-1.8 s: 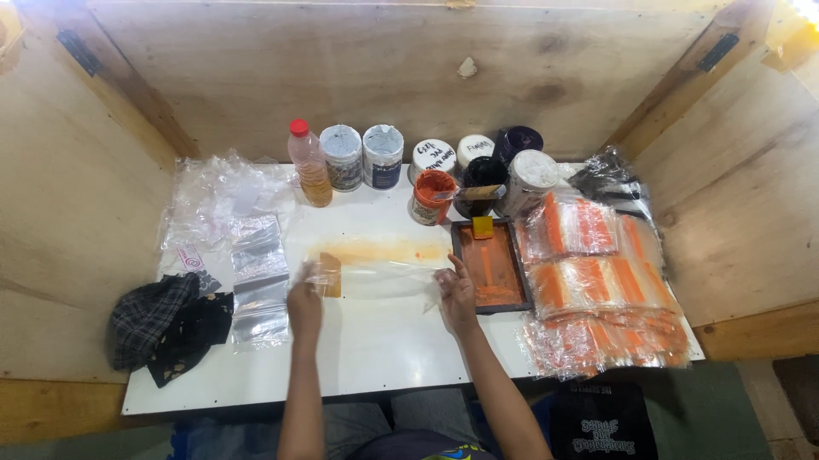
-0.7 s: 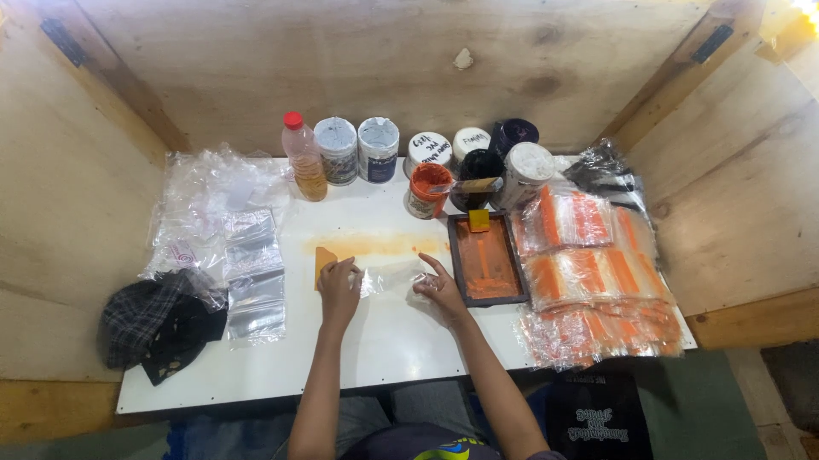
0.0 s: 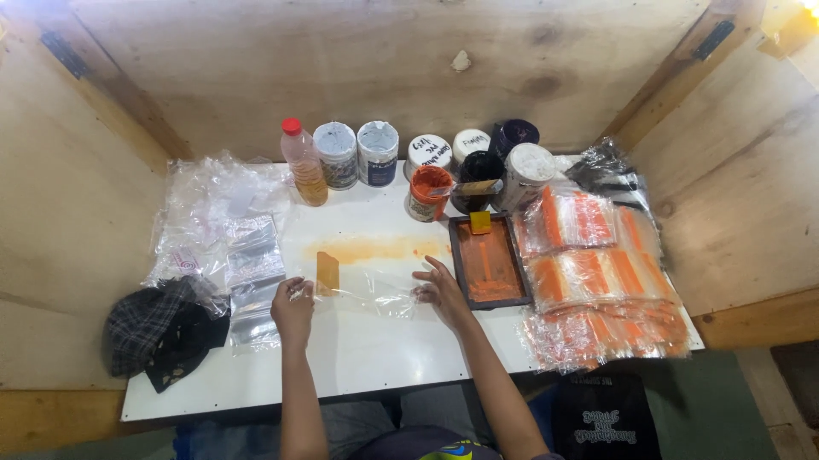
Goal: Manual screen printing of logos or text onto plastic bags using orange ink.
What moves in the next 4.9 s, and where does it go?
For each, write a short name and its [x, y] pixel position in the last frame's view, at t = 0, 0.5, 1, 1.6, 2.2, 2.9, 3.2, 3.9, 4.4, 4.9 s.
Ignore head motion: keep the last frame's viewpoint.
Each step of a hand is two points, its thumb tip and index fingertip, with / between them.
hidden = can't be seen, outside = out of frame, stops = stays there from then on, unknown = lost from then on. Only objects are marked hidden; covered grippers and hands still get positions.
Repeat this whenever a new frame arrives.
clear plastic bag: [367, 296] [371, 286] [369, 286] [340, 293] stops
dark-framed printing screen with orange ink: [489, 262] [489, 262] [489, 262] [489, 262] [485, 264] [430, 281] stops
small yellow squeegee: [480, 222] [480, 222] [480, 222] [480, 222] [480, 222] [480, 222] [480, 222] [420, 239] [438, 278] [429, 277]
left hand: [311, 285]/[302, 280] [306, 289]/[299, 287] [309, 290]/[299, 278] [383, 266]/[380, 254] [462, 272]/[450, 258] [408, 292]/[396, 277] [405, 289]/[395, 277] [399, 296]/[399, 276] [398, 329]/[400, 277] [397, 322]/[401, 279]
right hand: [431, 268]/[425, 257] [432, 282]/[441, 256] [440, 282]/[439, 253] [460, 296]/[454, 266] [500, 304]/[498, 275] [467, 288]/[473, 268] [468, 290]/[474, 270] [427, 241]/[422, 226] [443, 296]/[436, 283] [439, 281]/[434, 273]

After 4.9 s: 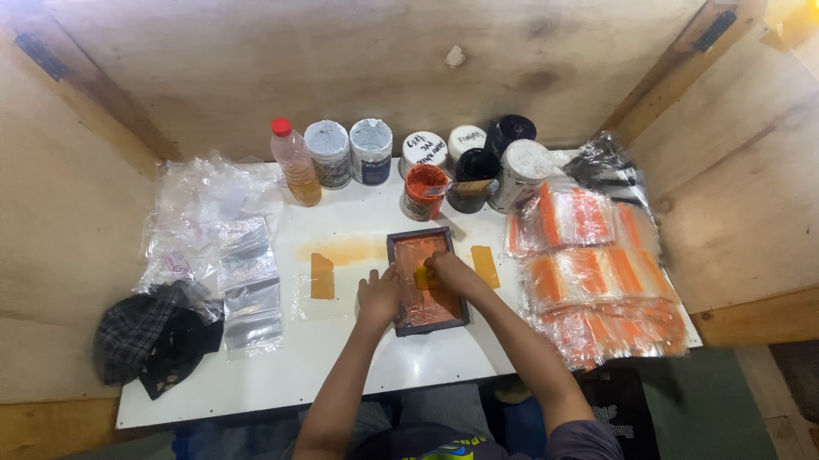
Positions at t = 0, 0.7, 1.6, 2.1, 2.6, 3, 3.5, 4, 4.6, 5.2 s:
small yellow squeegee: [424, 273] [419, 253] [425, 245] [420, 262] [426, 295] [412, 243] [414, 273] [421, 284] [424, 264] [424, 282]
right hand: [434, 278]/[428, 270] [426, 264]/[422, 255] [434, 251]/[426, 244] [429, 273]/[422, 263] [430, 305]/[428, 298] [420, 248]/[411, 241] [419, 286]/[410, 278] [428, 295]/[423, 282] [433, 272]/[423, 265] [438, 291]/[427, 281]

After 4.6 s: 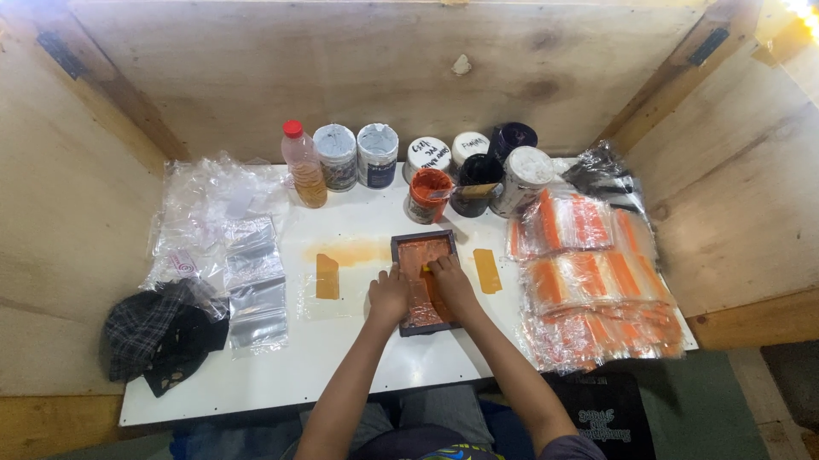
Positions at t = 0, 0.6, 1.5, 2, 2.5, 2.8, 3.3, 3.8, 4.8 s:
small yellow squeegee: [430, 267] [431, 284] [431, 307] [420, 246] [419, 288] [432, 311] [430, 247] [437, 303] [423, 270]
left hand: [400, 322]/[400, 276] [399, 325]/[401, 278] [396, 315]/[402, 280] [403, 291]/[401, 276] [398, 310]/[401, 276] [397, 320]/[401, 277] [395, 324]/[401, 277] [398, 303]/[402, 276] [397, 308]/[402, 277]
right hand: [439, 275]/[429, 268] [444, 294]/[433, 283] [445, 313]/[434, 306] [425, 252]/[419, 246] [425, 296]/[417, 287] [445, 315]/[434, 308] [438, 257]/[433, 246] [450, 313]/[439, 302] [429, 277]/[422, 272]

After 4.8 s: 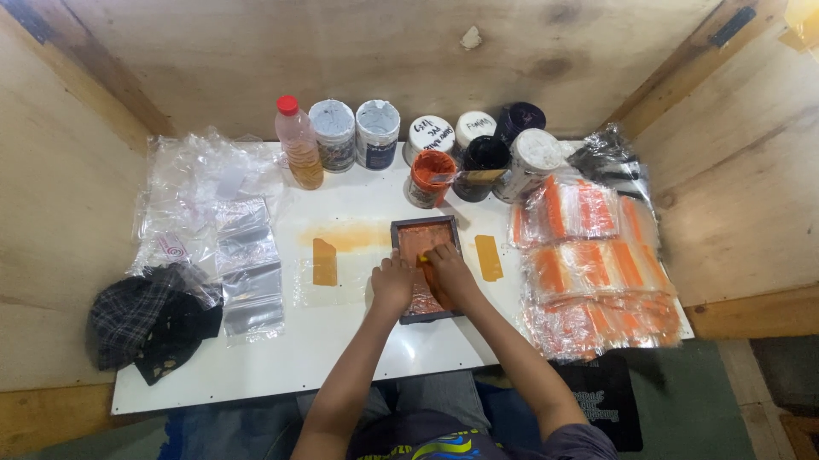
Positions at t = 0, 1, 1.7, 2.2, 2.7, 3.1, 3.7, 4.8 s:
small yellow squeegee: [425, 257] [410, 232] [433, 291] [427, 228] [435, 288] [430, 245] [424, 267] [411, 254]
left hand: [398, 296]/[403, 263] [397, 308]/[403, 262] [396, 306]/[402, 264] [394, 303]/[403, 262] [396, 307]/[401, 263] [398, 302]/[402, 261] [395, 299]/[401, 263] [398, 313]/[401, 261]
right hand: [431, 265]/[424, 259] [423, 237]/[410, 231] [440, 304]/[434, 293] [434, 232]/[428, 225] [449, 295]/[439, 290] [432, 258]/[429, 245] [425, 277]/[423, 271] [421, 263]/[413, 257]

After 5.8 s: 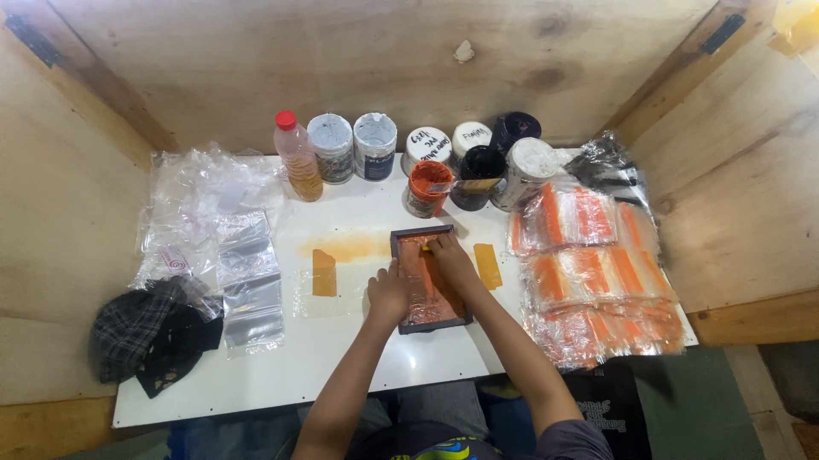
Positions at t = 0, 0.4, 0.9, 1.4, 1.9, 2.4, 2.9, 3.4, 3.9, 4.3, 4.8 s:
small yellow squeegee: [427, 247] [429, 283] [429, 272] [420, 254] [433, 304] [432, 239] [433, 287] [428, 251] [420, 256] [428, 300] [404, 241]
right hand: [437, 256]/[430, 245] [438, 293]/[431, 284] [441, 283]/[434, 267] [426, 258]/[421, 255] [445, 310]/[437, 302] [442, 246]/[435, 240] [446, 298]/[438, 288] [439, 265]/[432, 247] [427, 260]/[421, 256] [438, 307]/[435, 301] [413, 243]/[406, 239]

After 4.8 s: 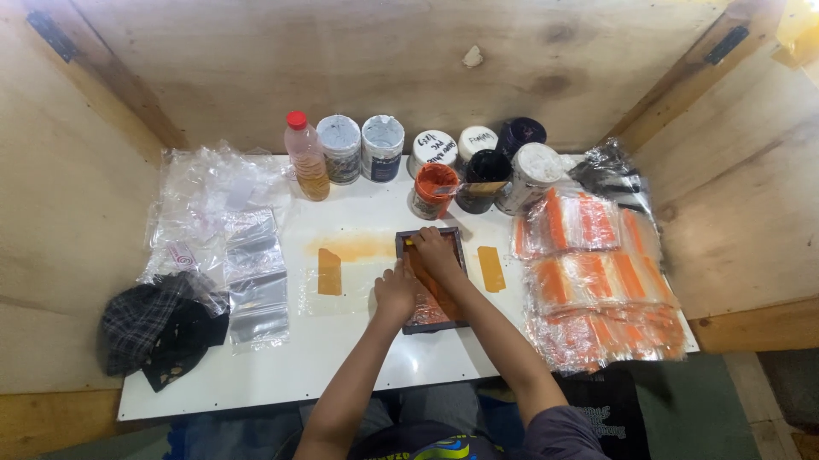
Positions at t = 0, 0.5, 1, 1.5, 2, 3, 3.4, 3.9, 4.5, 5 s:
small yellow squeegee: [411, 241] [427, 283] [437, 260] [434, 263] [437, 291] [436, 298] [419, 244] [418, 270] [438, 266] [433, 266]
right hand: [420, 244]/[413, 240] [433, 293]/[428, 286] [448, 268]/[444, 259] [442, 271]/[439, 268] [445, 300]/[439, 293] [447, 304]/[440, 299] [427, 248]/[420, 244] [421, 286]/[417, 274] [438, 279]/[435, 269] [440, 279]/[436, 266]

